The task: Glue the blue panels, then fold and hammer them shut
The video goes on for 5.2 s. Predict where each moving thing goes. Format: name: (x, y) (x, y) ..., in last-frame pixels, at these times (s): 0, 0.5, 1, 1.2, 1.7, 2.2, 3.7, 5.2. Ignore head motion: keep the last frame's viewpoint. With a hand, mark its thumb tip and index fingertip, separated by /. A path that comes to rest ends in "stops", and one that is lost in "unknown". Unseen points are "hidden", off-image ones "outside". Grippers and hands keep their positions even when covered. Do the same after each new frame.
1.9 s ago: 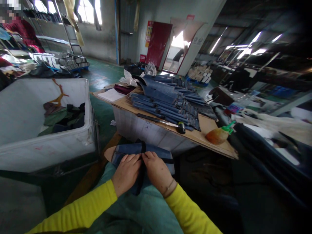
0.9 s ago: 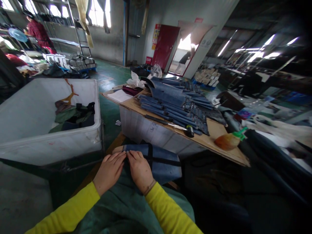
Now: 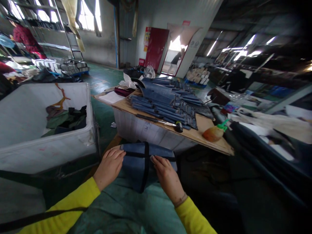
blue panel with black tape: (145, 166) (148, 161) (151, 163) (149, 166) (147, 166) (148, 169) (150, 168) (147, 168)
black-handled mallet: (163, 122) (163, 122) (163, 122) (163, 122) (166, 126) (132, 158) (138, 157) (134, 164)
small grey scraper tool: (152, 158) (151, 157) (165, 155) (169, 157) (168, 163) (167, 169) stops
left hand: (123, 160)/(129, 154) (146, 162)/(151, 159) (149, 163)/(150, 162) (154, 147)/(154, 145) (158, 128)/(159, 126) (125, 165)/(123, 169) (133, 167)/(129, 173) (129, 172)/(124, 179)
right hand: (157, 165)/(150, 157) (155, 163)/(149, 155) (170, 162)/(164, 154) (176, 167)/(169, 156) (175, 166)/(169, 156) (172, 180)/(167, 167) stops

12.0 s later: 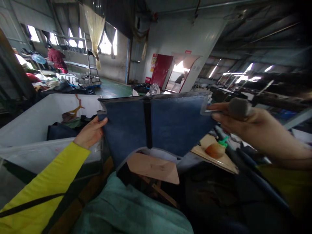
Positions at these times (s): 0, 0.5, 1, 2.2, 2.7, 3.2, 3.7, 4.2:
blue panel with black tape: (150, 127) (141, 131) (152, 175) (152, 168) (152, 169) (151, 167) stops
small grey scraper tool: hidden (201, 111) (188, 159) (187, 170) (187, 176) (187, 176) (186, 176) (178, 171)
left hand: (109, 119)/(111, 114) (102, 128)/(104, 123) (125, 172)/(129, 157) (170, 177)/(177, 171) (165, 176)/(173, 170) (173, 176)/(176, 174) (180, 179)/(182, 174) (173, 177)/(176, 174)

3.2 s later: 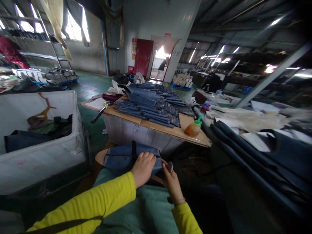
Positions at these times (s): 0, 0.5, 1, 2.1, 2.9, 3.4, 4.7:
blue panel with black tape: (132, 159) (132, 159) (130, 159) (130, 163) (129, 165) (129, 163) (129, 159)
small grey scraper tool: (167, 159) (166, 159) (158, 157) (134, 157) (133, 161) (133, 158) hidden
left hand: (153, 163)/(156, 160) (160, 164)/(162, 159) (153, 163)/(157, 160) (125, 165)/(129, 156) (123, 170)/(127, 160) (128, 164)/(131, 159) (120, 166)/(125, 161)

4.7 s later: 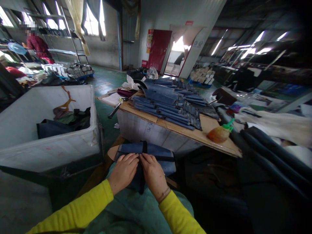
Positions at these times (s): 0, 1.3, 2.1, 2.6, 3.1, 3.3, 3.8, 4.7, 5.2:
blue panel with black tape: (145, 160) (149, 160) (147, 163) (149, 165) stops
black-handled mallet: (117, 108) (117, 108) (120, 104) (114, 102) (133, 146) (132, 161) (135, 163) (148, 164) (162, 164)
small grey scraper tool: hidden (134, 154) (155, 160) (156, 161) (157, 166) (157, 167) (158, 167) (159, 170) (161, 171)
left hand: (136, 165)/(140, 160) (122, 161)/(126, 152) (119, 111)/(118, 108) (113, 113)/(111, 114) (119, 163)/(119, 168) (120, 170)/(120, 176) (120, 175)/(121, 174) (138, 172)/(135, 173) (149, 172)/(145, 173)
right hand: (145, 164)/(138, 155) (140, 161)/(134, 153) (160, 168)/(155, 159) (160, 170)/(156, 160) (162, 177)/(157, 166) (162, 177)/(157, 166) (163, 178)/(157, 166) (166, 181)/(160, 168) (166, 182)/(161, 169)

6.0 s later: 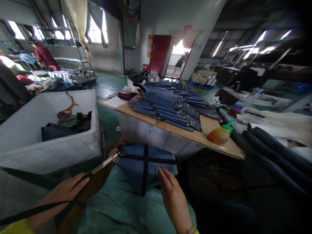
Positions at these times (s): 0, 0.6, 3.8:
black-handled mallet: (101, 166) (118, 108) (114, 111)
small grey scraper tool: (157, 170) (182, 161) hidden
left hand: (88, 179)/(91, 176) (113, 115)/(114, 112) (100, 126)/(99, 121)
right hand: (161, 181)/(157, 169) (180, 162)/(179, 156) unknown

